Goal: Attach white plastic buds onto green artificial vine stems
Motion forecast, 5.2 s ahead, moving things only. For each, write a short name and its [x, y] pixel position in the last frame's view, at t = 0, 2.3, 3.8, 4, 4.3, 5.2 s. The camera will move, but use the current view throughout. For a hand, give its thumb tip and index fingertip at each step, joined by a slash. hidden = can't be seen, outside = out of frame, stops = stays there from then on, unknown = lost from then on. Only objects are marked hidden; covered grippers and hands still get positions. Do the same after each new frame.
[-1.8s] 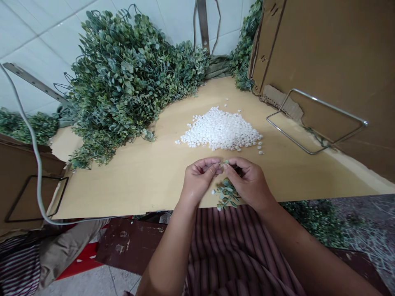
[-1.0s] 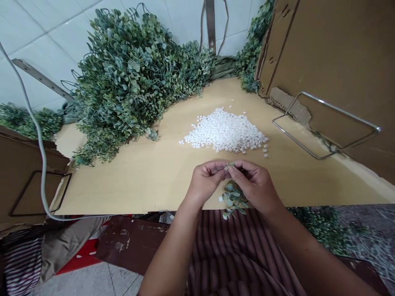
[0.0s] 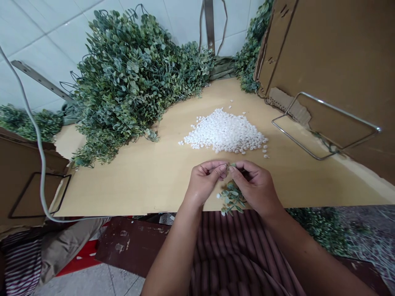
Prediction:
green artificial vine sprig: [151, 135] [186, 144] [231, 176] [228, 178] [219, 174] [222, 186]
left hand: [232, 166]/[229, 165] [169, 146]/[169, 154] [230, 178]/[227, 181] [228, 178]/[226, 181] [210, 168]/[213, 166] [198, 150]/[197, 150]
right hand: [230, 168]/[228, 173] [249, 178]/[240, 168] [234, 159]/[235, 154] [227, 165]/[228, 161] [229, 163]/[228, 165] [219, 165]/[220, 169]

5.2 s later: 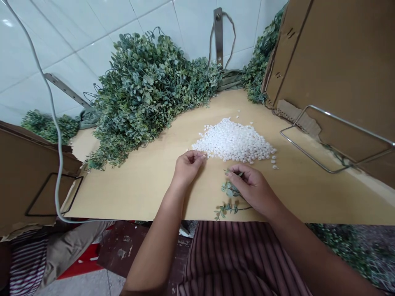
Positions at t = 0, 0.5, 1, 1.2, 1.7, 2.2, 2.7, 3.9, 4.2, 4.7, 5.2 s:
green artificial vine sprig: [230, 195] [229, 199] [230, 197] [230, 198] [230, 197] [230, 198] [230, 199] [231, 187] stops
white plastic bud: [203, 156] [223, 171] [224, 172] [225, 173] [225, 171] [226, 172] [228, 175] [231, 169] [230, 169] [230, 171] [232, 174]
white plastic bud: hidden hidden hidden hidden hidden hidden hidden hidden hidden [215, 165] [225, 176]
left hand: [205, 158]/[205, 158] [228, 172]/[226, 168] [230, 173]/[227, 170] [230, 173]/[228, 170] [231, 173]/[228, 170] [232, 173]/[228, 171] [236, 176]/[230, 174] [217, 170]/[219, 168] [202, 157]/[205, 155] [218, 164]/[214, 162] [229, 177]/[225, 172]
right hand: [227, 174]/[228, 178] [227, 176]/[226, 181] [229, 176]/[232, 183] [229, 176]/[233, 182] [230, 176]/[234, 183] [230, 176]/[234, 183] [230, 177]/[235, 184] [227, 179]/[232, 186] [227, 179]/[236, 189] stops

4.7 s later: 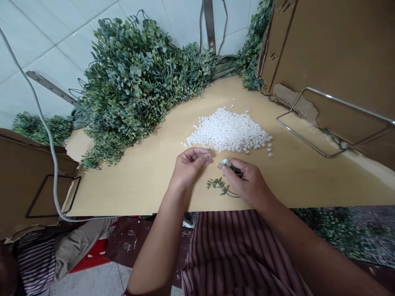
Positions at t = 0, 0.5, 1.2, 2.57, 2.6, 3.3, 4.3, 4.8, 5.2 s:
white plastic bud: [225, 161] [227, 164] [231, 163] [231, 163] [231, 163] [230, 165] [231, 164] [234, 159] [223, 163]
white plastic bud: [209, 156] [219, 166] [220, 167] [221, 165] [221, 165] [222, 168] [223, 168] [225, 160] [217, 167]
left hand: [212, 155]/[209, 153] [223, 167]/[220, 163] [225, 168]/[222, 165] [225, 166]/[222, 164] [225, 166]/[222, 164] [227, 167]/[223, 166] [230, 167]/[225, 166] [214, 179]/[213, 168] [213, 176]/[217, 167]
right hand: [223, 167]/[232, 179] [226, 169]/[230, 179] [227, 168]/[233, 178] [228, 168]/[234, 179] [228, 168]/[233, 179] [227, 169]/[227, 176] [228, 169]/[229, 178] [226, 165]/[227, 172] [217, 177]/[222, 175]

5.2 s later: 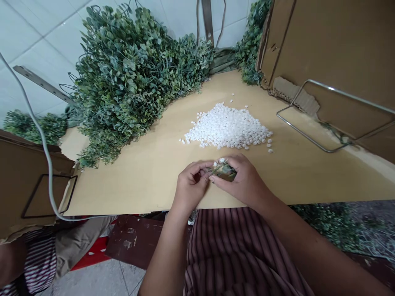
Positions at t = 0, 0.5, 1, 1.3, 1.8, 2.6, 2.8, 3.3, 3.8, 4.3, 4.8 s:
green artificial vine sprig: [223, 170] [227, 171] [228, 170] [229, 171] [232, 170] [237, 169] [237, 169] [236, 169] [237, 168] stops
white plastic bud: [222, 160] [224, 160] [227, 158] [227, 157] [232, 157] [239, 156] [239, 156] [238, 157] [240, 156] [243, 154] [244, 153]
white plastic bud: [215, 164] [221, 167] [224, 163] [224, 163] [227, 163] [233, 161] [233, 162] [232, 163] [234, 162] [238, 160] [238, 158]
white plastic bud: hidden hidden hidden [202, 148] [215, 167] [217, 167] [217, 165] [218, 165] [221, 165] [224, 165] [222, 161]
left hand: [212, 173]/[216, 164] [205, 163]/[204, 153] [202, 147]/[206, 145] [205, 148]/[203, 148] [221, 167]/[217, 164] [224, 168]/[218, 164] [224, 167]/[218, 164] [225, 165]/[218, 163] [228, 165]/[222, 163] [231, 165]/[224, 163] [227, 163]/[223, 159]
right hand: [216, 174]/[221, 172] [222, 169]/[221, 173] [222, 167]/[227, 176] [221, 167]/[230, 178] [223, 167]/[224, 173] [228, 164]/[228, 169] [227, 164]/[227, 169] [226, 165]/[226, 168] [227, 165]/[227, 168] [228, 163]/[229, 167] [226, 161]/[229, 164]

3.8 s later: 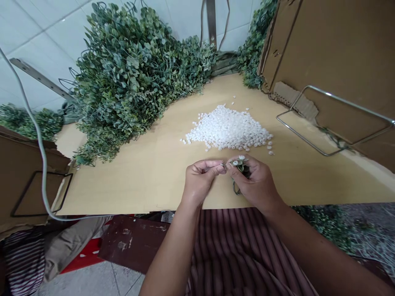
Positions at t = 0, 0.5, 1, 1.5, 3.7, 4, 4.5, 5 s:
green artificial vine sprig: hidden hidden hidden hidden [165, 148] [195, 157] [204, 168] [206, 158]
left hand: [230, 166]/[223, 164] [234, 165]/[226, 163] [229, 163]/[225, 160] [233, 164]/[227, 164] [182, 156]/[181, 162] [215, 180]/[221, 180] [183, 167]/[188, 154] [169, 157]/[167, 154]
right hand: [229, 165]/[228, 169] [230, 163]/[230, 168] [228, 162]/[230, 164] [230, 162]/[230, 165] [232, 184]/[228, 179] [206, 166]/[209, 166] [215, 169]/[218, 173] [239, 162]/[240, 163]

